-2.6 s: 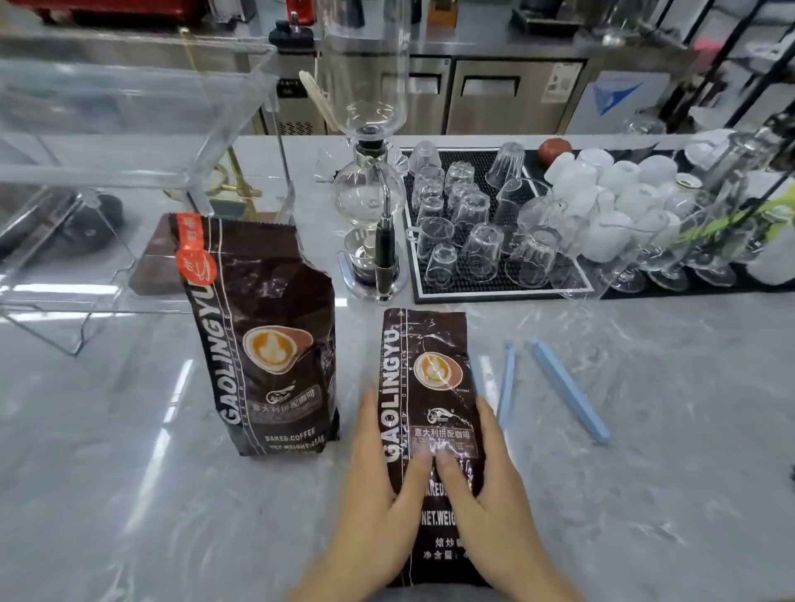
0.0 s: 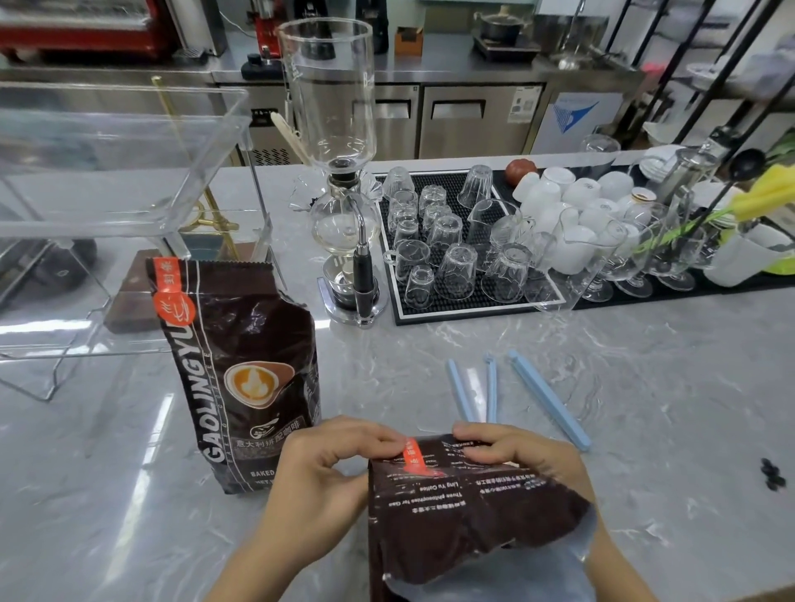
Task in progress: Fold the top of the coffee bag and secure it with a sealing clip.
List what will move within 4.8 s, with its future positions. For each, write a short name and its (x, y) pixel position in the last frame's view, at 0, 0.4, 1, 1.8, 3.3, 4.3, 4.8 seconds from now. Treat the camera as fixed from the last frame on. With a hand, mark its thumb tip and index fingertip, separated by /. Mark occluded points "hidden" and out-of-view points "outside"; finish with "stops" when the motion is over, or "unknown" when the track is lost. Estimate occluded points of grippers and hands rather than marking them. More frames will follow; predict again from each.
dark brown coffee bag: hidden hidden (436, 433) (443, 433) (448, 428) (446, 451) (450, 468)

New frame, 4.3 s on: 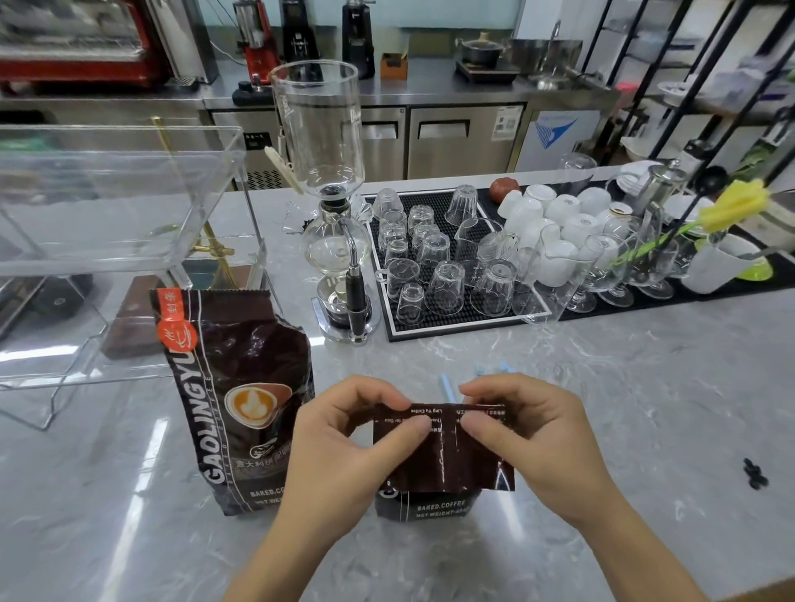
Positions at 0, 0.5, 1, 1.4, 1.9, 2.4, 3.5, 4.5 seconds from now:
dark brown coffee bag: (437, 462) (442, 478) (443, 472) (441, 477) (438, 474) (435, 460) (436, 462) (441, 465)
light blue sealing clip: (465, 390) (465, 390) (465, 390) (465, 390) (465, 390) (465, 390) (465, 390) (469, 406)
left hand: (426, 426)/(407, 407) (439, 444)/(432, 438) (431, 431)/(417, 451) (427, 443)/(410, 458) (423, 438)/(401, 446) (414, 415)/(402, 423) (380, 426)/(392, 418) (386, 437)/(389, 420)
right hand: (465, 418)/(460, 396) (442, 441)/(454, 441) (470, 431)/(452, 448) (467, 433)/(449, 456) (463, 425)/(463, 466) (462, 411)/(464, 453) (504, 426)/(460, 434) (456, 414)/(466, 405)

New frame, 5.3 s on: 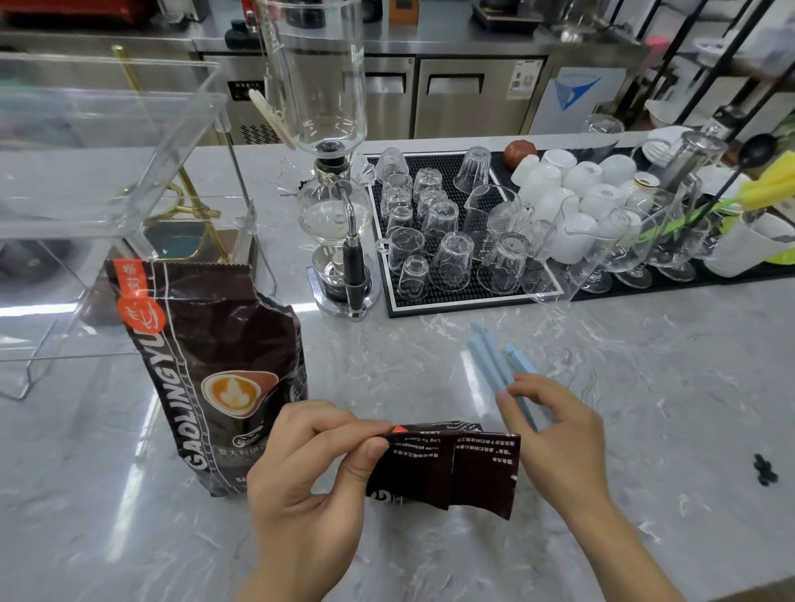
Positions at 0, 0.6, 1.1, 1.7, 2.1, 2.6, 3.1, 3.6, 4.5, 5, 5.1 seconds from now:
dark brown coffee bag: (441, 469) (442, 468) (437, 473) (432, 473) (427, 471) (425, 474) (422, 474) (420, 473) (424, 472) (420, 469) (417, 471)
light blue sealing clip: (499, 375) (480, 401) (475, 431) (459, 440) (449, 438) (442, 440) (432, 441) (427, 440) (434, 439) (442, 426) (444, 429)
left hand: (376, 428)/(384, 420) (379, 427)/(387, 416) (378, 422)/(389, 407) (385, 445)/(381, 424) (392, 456)/(387, 427) (401, 455)/(394, 432) (403, 460)/(393, 442) (406, 462)/(393, 443) (397, 455)/(395, 437) (399, 449)/(390, 409) (375, 444)/(375, 404)
right hand: (499, 399)/(500, 402) (499, 420)/(489, 411) (485, 462)/(480, 406) (475, 473)/(468, 407) (464, 465)/(456, 398) (454, 460)/(447, 396) (440, 459)/(443, 402) (438, 457)/(447, 411) (443, 460)/(452, 415) (447, 447)/(463, 409) (450, 445)/(468, 409)

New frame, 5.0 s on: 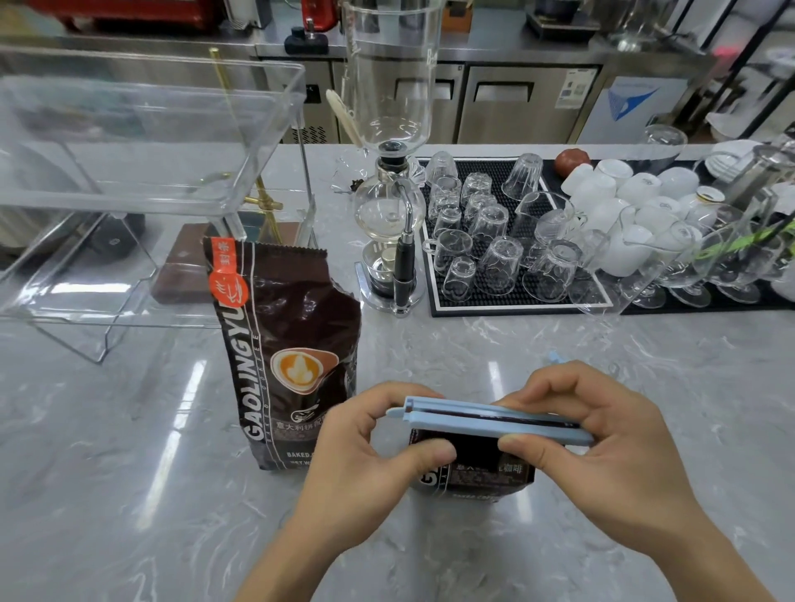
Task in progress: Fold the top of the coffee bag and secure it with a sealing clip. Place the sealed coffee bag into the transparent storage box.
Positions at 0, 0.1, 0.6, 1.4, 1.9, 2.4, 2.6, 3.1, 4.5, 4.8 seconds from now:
dark brown coffee bag: (471, 459) (468, 461) (468, 463) (470, 463) (482, 465) (477, 464) (480, 460) (475, 444) (473, 438) (481, 445)
light blue sealing clip: (494, 421) (495, 423) (495, 429) (490, 429) (493, 434) (487, 435) (490, 425) (476, 383) (469, 371) (475, 377)
left hand: (451, 438)/(442, 399) (428, 430)/(429, 393) (438, 433)/(435, 411) (437, 419)/(429, 408) (467, 446)/(452, 414) (463, 437)/(443, 419) (469, 434)/(446, 405) (446, 419)/(456, 418) (439, 488)/(432, 450) (448, 522)/(436, 461)
right hand: (499, 441)/(518, 405) (501, 440)/(523, 405) (505, 448)/(522, 415) (492, 451)/(514, 395) (493, 453)/(516, 406) (494, 447)/(527, 433) (495, 441)/(530, 392) (490, 416)/(486, 413) (498, 493)/(512, 441) (506, 509)/(530, 451)

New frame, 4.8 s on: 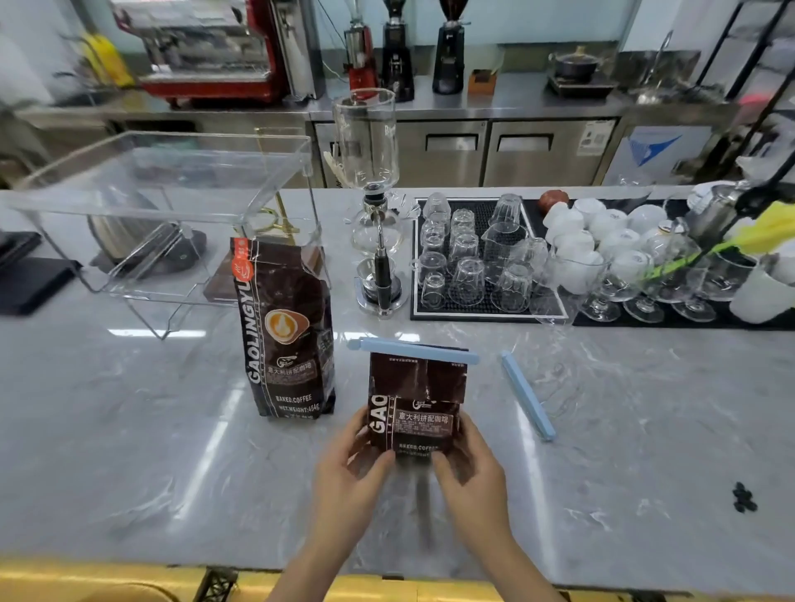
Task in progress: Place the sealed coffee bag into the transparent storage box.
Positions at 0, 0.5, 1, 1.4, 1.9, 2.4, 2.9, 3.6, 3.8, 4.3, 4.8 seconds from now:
dark brown coffee bag: (416, 401) (401, 385) (288, 368) (200, 361) (122, 339) (144, 291) (164, 253) (172, 250) (164, 250) stops
light blue sealing clip: (415, 350) (394, 320) (266, 280) (179, 267) (115, 254) (163, 235) (181, 206) (197, 218) (189, 215) stops
left hand: (387, 458)/(379, 407) (373, 453)/(352, 398) (285, 467)/(238, 389) (200, 462)/(125, 376) (116, 420)/(53, 334) (124, 349)/(59, 280) (131, 292)/(120, 244) (137, 289)/(135, 255) (139, 286)/(135, 264) (190, 331)/(183, 320) (261, 373)/(249, 340)
right hand: (434, 455)/(448, 405) (418, 438)/(441, 397) (316, 466)/(335, 365) (242, 451)/(239, 348) (162, 407)/(142, 314) (158, 347)/(156, 279) (169, 291)/(170, 246) (169, 279)/(167, 237) (166, 278)/(165, 243) (166, 315)/(146, 298) (302, 376)/(311, 344)

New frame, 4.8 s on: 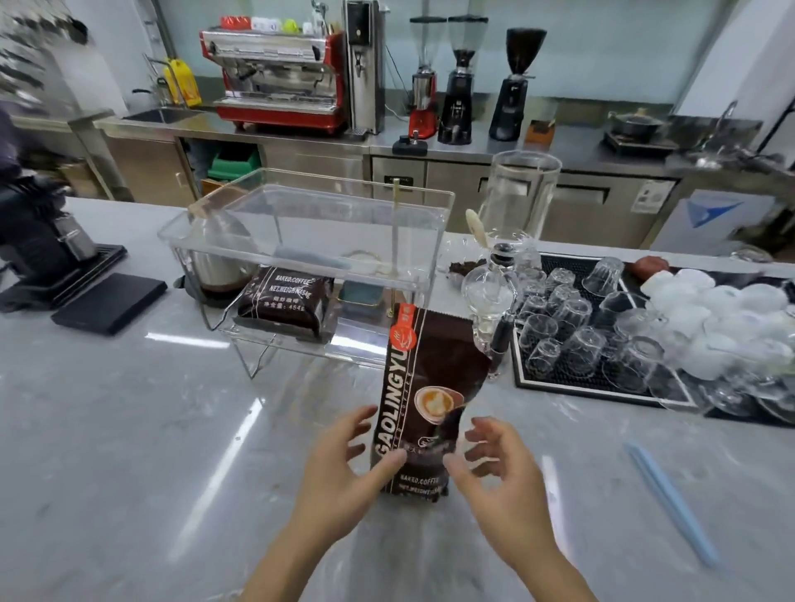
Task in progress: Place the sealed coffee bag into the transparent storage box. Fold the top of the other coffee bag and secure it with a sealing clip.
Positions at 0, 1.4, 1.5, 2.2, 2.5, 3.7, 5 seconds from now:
dark brown coffee bag with cut corner: (429, 403) (522, 441) (525, 431) (544, 414) (535, 411) (532, 422) (528, 415)
left hand: (403, 453)/(378, 407) (509, 448)/(499, 425) (508, 436)/(500, 416) (517, 415)/(511, 406) (515, 408)/(507, 393) (524, 424)/(521, 406) (489, 403)/(503, 442)
right hand: (445, 460)/(465, 428) (522, 453)/(528, 422) (522, 447)/(534, 416) (538, 426)/(549, 403) (535, 428)/(558, 404) (530, 422)/(537, 404) (557, 409)/(537, 436)

